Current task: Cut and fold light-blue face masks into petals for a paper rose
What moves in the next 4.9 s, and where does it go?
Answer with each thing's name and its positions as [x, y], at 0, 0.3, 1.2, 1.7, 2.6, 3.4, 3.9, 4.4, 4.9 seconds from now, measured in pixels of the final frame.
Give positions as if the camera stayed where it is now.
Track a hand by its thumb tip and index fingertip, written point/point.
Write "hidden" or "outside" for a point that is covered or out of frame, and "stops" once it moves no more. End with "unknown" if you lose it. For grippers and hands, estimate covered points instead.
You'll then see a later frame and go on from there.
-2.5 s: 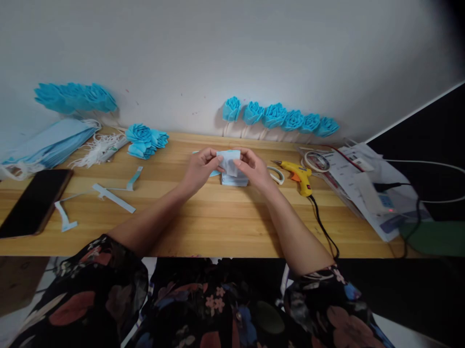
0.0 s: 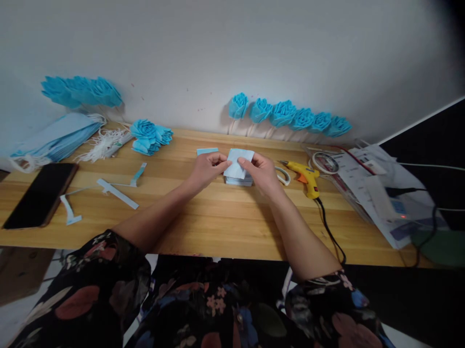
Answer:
light-blue face mask piece: [238, 162] [237, 164] [234, 160] [232, 159] [234, 161] [227, 157] [231, 161] [238, 152] [238, 152]
left hand: [234, 162]/[227, 168] [233, 159]/[230, 163] [230, 152]/[225, 158] [229, 153]/[224, 159] [233, 155]/[226, 161] [229, 153]/[224, 162] [236, 159]/[231, 170] [220, 147]/[215, 151] [221, 145]/[217, 151]
right hand: [237, 158]/[236, 159] [236, 160]/[235, 162] [238, 156]/[242, 163] [240, 155]/[240, 162] [235, 159]/[242, 167] [250, 151]/[249, 148] [233, 161]/[232, 162] [261, 144]/[256, 154] [259, 144]/[256, 156]

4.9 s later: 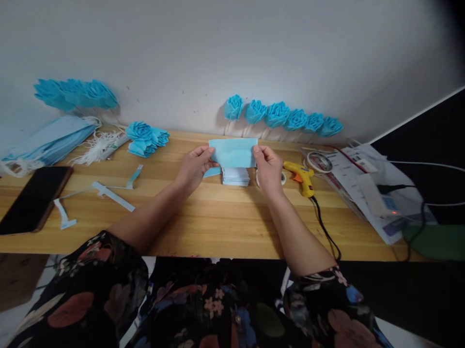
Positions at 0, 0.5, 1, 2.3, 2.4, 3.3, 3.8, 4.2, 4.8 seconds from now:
left hand: [217, 146]/[213, 152] [213, 144]/[212, 152] [213, 145]/[211, 153] [217, 147]/[213, 155] [216, 148]/[212, 156] [217, 144]/[214, 155] [218, 146]/[213, 155] [219, 151]/[215, 154] [223, 153]/[217, 159]
right hand: [254, 145]/[251, 156] [255, 146]/[250, 157] [254, 146]/[250, 156] [255, 145]/[252, 155] [256, 144]/[253, 155] [255, 145]/[251, 155] [256, 145]/[253, 154] [256, 145]/[253, 156] [241, 150]/[245, 160]

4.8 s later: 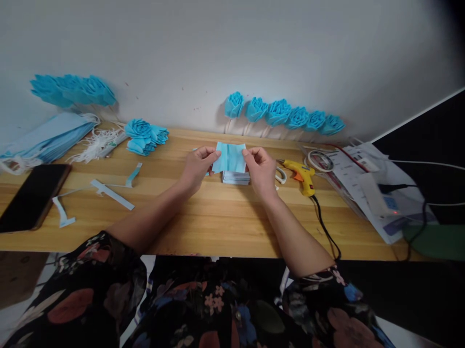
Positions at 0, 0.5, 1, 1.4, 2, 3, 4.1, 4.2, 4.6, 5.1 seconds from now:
light-blue face mask piece: [230, 158] [230, 162] [225, 162] [230, 164] [227, 166] [233, 168] [233, 160] [232, 158] [226, 155] [219, 155]
left hand: [223, 151]/[218, 157] [232, 158]/[227, 164] [232, 160]/[224, 163] [232, 164]/[227, 164] [229, 159]/[226, 163] [233, 165]/[229, 169] [228, 158]/[222, 160] [227, 156]/[219, 158] [225, 151]/[220, 153] [226, 156]/[222, 153]
right hand: [242, 148]/[246, 158] [234, 153]/[237, 162] [232, 157]/[226, 159] [244, 151]/[241, 143] [235, 160]/[236, 162] [237, 156]/[238, 149] [230, 163]/[232, 142] [233, 161]/[234, 143] [236, 159]/[235, 143] [245, 153]/[242, 139]

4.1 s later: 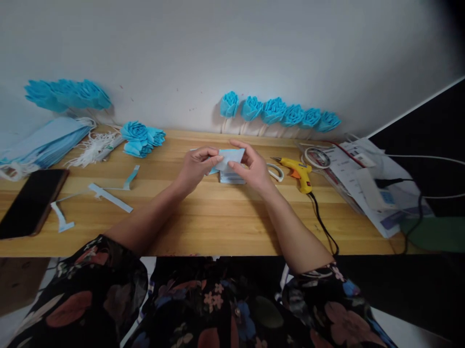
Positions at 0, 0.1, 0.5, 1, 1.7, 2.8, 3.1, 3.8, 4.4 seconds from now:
light-blue face mask piece: [230, 159] [228, 157] [222, 155] [216, 155] [203, 146] [204, 146] [207, 149] [212, 151] [213, 152]
white-handled scissors: [273, 171] [273, 171] [273, 171] [273, 171] [261, 171] [239, 185] [237, 182] [232, 172] [232, 173]
left hand: [224, 158]/[218, 160] [223, 156]/[216, 159] [221, 151]/[217, 153] [222, 156]/[219, 153] [208, 145]/[205, 143] [207, 146]/[205, 146] [211, 149]/[210, 148] [217, 151]/[216, 151] [217, 152]/[216, 150]
right hand: [226, 163]/[228, 142] [229, 161]/[230, 143] [233, 159]/[231, 143] [242, 153]/[238, 139] [264, 174]/[261, 164] [245, 179]/[229, 182] [244, 178]/[228, 180] [240, 171]/[223, 172] [241, 171]/[223, 173]

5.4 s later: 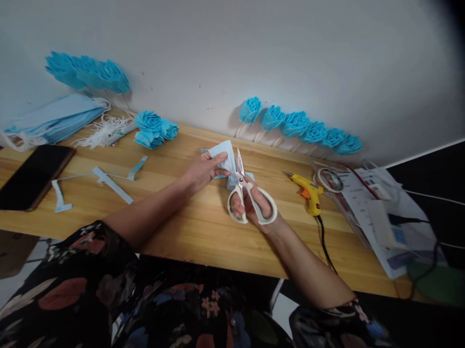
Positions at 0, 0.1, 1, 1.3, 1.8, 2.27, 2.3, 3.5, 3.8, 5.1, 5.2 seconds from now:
light-blue face mask piece: [222, 158] [225, 161] [229, 163] [229, 163] [232, 168] [231, 169] [231, 168] [234, 172] [241, 171] [251, 168] [257, 166]
white-handled scissors: [245, 189] [245, 189] [248, 188] [247, 188] [251, 188] [252, 187] [253, 185] [287, 193] stops
left hand: [230, 153]/[230, 155] [233, 157]/[232, 159] [235, 161]/[236, 161] [235, 161]/[236, 163] [239, 168]/[239, 170] [239, 167]/[239, 170] [239, 166]/[238, 169] [242, 170]/[235, 171] [237, 159]/[224, 171] [237, 161]/[241, 160] [232, 152]/[241, 158]
right hand: [251, 185]/[234, 176] [253, 185]/[234, 174] [252, 185]/[240, 165] [253, 186]/[240, 166] [258, 182]/[241, 166] [255, 187]/[246, 163] [256, 186]/[249, 162] [231, 179]/[234, 180] [240, 172]/[240, 178] [253, 171]/[252, 166] [257, 168]/[256, 165]

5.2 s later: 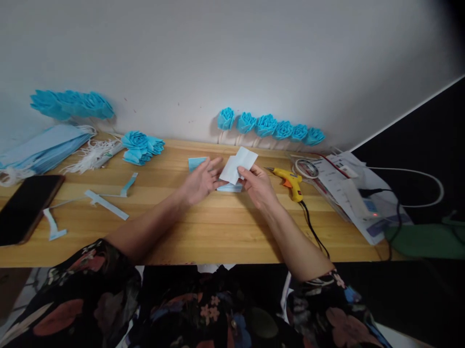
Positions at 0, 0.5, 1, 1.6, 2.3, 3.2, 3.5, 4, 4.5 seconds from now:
light-blue face mask piece: [238, 165] [241, 164] [232, 165] [235, 166] [230, 179] [215, 209] [220, 197] [230, 180] [228, 178]
left hand: [215, 156]/[225, 161] [228, 170]/[229, 175] [222, 164]/[219, 167] [229, 171]/[229, 161] [221, 164]/[224, 153] [191, 139]/[213, 139] [192, 138]/[216, 142] [224, 167]/[232, 165] [229, 174]/[224, 176]
right hand: [238, 167]/[238, 164] [239, 167]/[240, 166] [234, 171]/[231, 169] [235, 170]/[233, 167] [237, 171]/[236, 161] [217, 198]/[202, 178] [222, 188]/[215, 167] [235, 170]/[238, 151] [235, 170]/[238, 151]

